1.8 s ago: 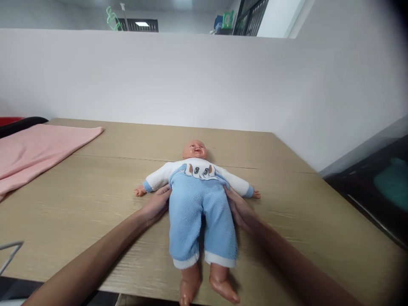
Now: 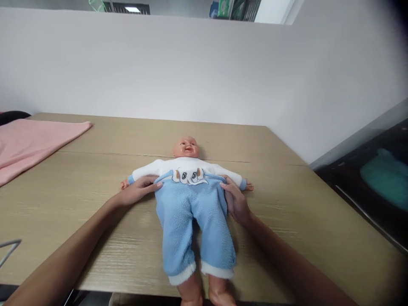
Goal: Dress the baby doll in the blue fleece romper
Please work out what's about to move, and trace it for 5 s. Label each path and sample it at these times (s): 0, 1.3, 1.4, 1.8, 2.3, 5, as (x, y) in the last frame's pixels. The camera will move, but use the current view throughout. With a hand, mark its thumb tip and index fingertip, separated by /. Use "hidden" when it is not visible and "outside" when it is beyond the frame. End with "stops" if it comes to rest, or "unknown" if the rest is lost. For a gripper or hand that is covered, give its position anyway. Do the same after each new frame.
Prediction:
baby doll: (190, 187) (193, 182) (193, 182) (190, 180) (187, 179) (187, 174)
blue fleece romper: (193, 212) (193, 204) (193, 204) (191, 203) (192, 205) (188, 199)
left hand: (163, 184)/(162, 193) (172, 169)/(169, 176) (170, 166)/(166, 176) (166, 165)/(167, 168) (163, 170)/(166, 172) (170, 168)/(171, 156)
right hand: (220, 182)/(216, 181) (214, 171)/(215, 175) (215, 172)/(216, 175) (202, 164)/(200, 158) (159, 171)/(152, 172) (182, 151)/(189, 157)

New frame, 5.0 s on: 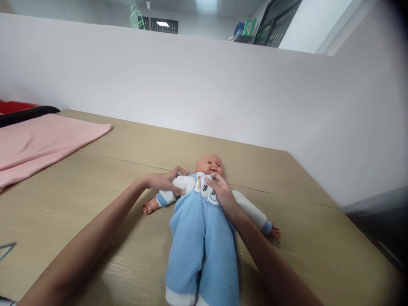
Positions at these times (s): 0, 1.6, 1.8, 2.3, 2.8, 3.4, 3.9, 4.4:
left hand: (186, 190)/(187, 176) (179, 201)/(177, 203) (179, 198)/(176, 200) (210, 194)/(213, 192) (234, 207)/(237, 206) (233, 201)/(235, 197) (233, 196)/(230, 195) (230, 194)/(229, 194)
right hand: (203, 176)/(207, 180) (232, 221)/(230, 216) (235, 217)/(234, 218) (258, 224)/(259, 207) (266, 208)/(273, 202) (230, 211)/(231, 206) (235, 207)/(232, 210) (241, 200)/(238, 204)

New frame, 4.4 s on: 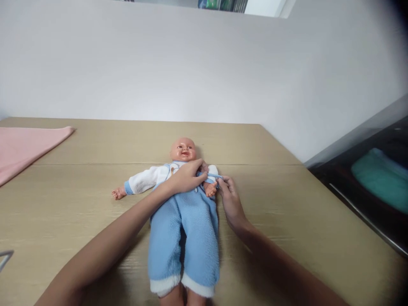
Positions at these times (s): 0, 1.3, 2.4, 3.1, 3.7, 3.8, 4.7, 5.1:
left hand: (207, 174)/(206, 173) (196, 165)/(201, 164) (182, 193)/(184, 182) (151, 274)/(150, 242) outside/(149, 279) outside/(151, 283) outside/(192, 281) (190, 259)/(194, 236)

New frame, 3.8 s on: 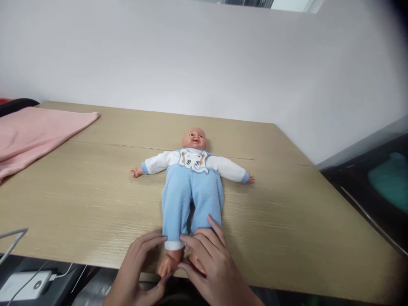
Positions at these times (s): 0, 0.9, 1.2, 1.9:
left hand: (159, 266)/(165, 238) (189, 261)/(199, 242) (199, 222)/(203, 206) (221, 172)/(223, 160)
right hand: (183, 255)/(179, 237) (207, 272)/(214, 243) (243, 225)/(247, 203) (238, 183)/(244, 168)

